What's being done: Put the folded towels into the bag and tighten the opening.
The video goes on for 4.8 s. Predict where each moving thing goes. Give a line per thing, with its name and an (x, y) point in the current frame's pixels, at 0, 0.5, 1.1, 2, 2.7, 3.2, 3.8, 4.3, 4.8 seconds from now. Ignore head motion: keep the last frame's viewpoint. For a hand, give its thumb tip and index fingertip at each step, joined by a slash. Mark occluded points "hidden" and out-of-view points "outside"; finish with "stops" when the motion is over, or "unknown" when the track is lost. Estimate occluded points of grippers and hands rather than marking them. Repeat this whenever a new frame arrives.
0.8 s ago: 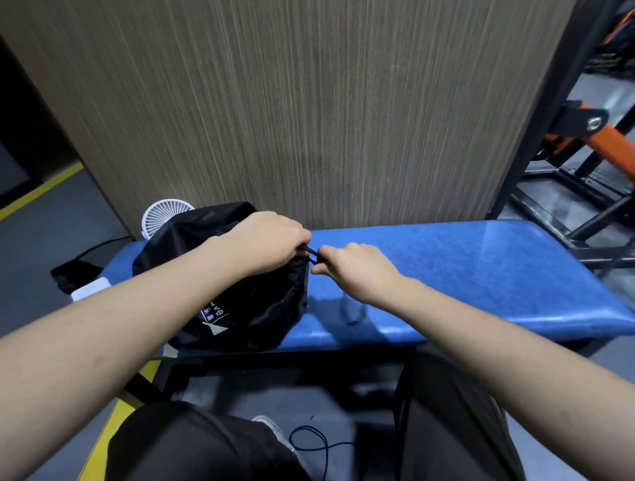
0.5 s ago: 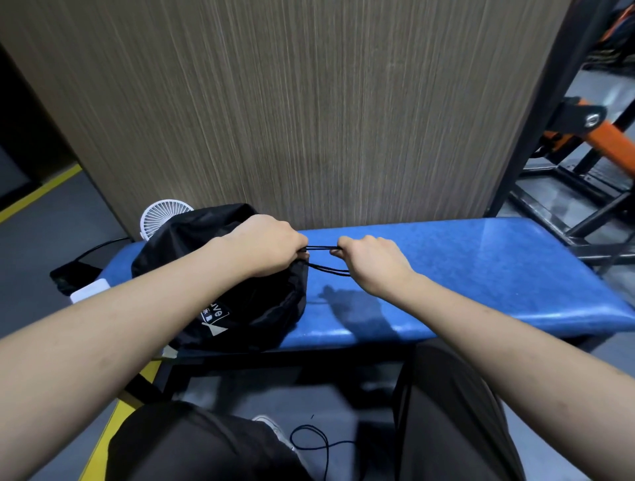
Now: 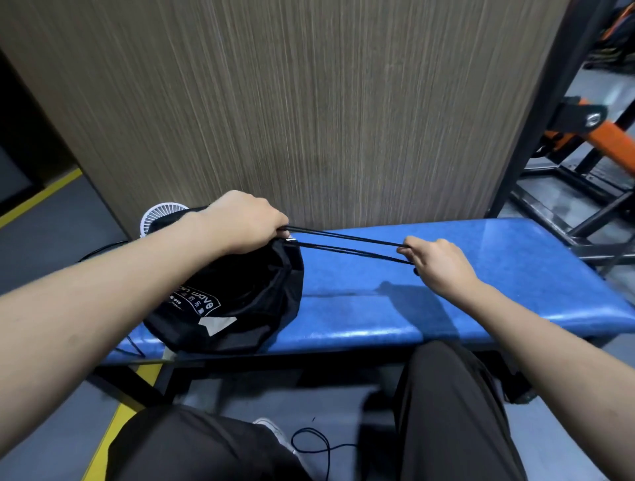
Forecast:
black drawstring bag: (226, 284) (228, 281) (225, 280) (227, 283) (232, 280) (227, 285) (219, 294) (220, 306) (211, 300)
left hand: (293, 226)/(282, 227) (303, 223)/(287, 222) (295, 228)/(292, 227) (314, 247)/(293, 243) (298, 241)/(290, 222) (211, 266)/(209, 222) (189, 272)/(192, 240) (203, 294)/(189, 249) (199, 263)/(191, 241)
right hand: (400, 249)/(412, 257) (409, 280)/(417, 276) (290, 248)/(303, 241) (351, 254)/(346, 252) (328, 233)/(334, 240) (305, 275)/(276, 239) (243, 309)/(256, 230) (234, 309)/(236, 246) (223, 276)/(229, 245)

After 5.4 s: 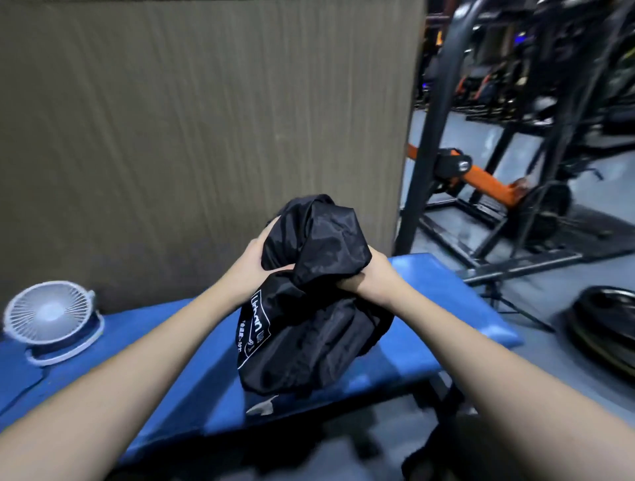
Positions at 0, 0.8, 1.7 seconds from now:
black drawstring bag: (311, 298) (426, 308) (432, 305)
left hand: (299, 266)/(293, 219) (406, 279)/(399, 249) (432, 300)/(433, 257)
right hand: (333, 275)/(336, 244) (446, 296)/(444, 270) (435, 291)/(438, 255)

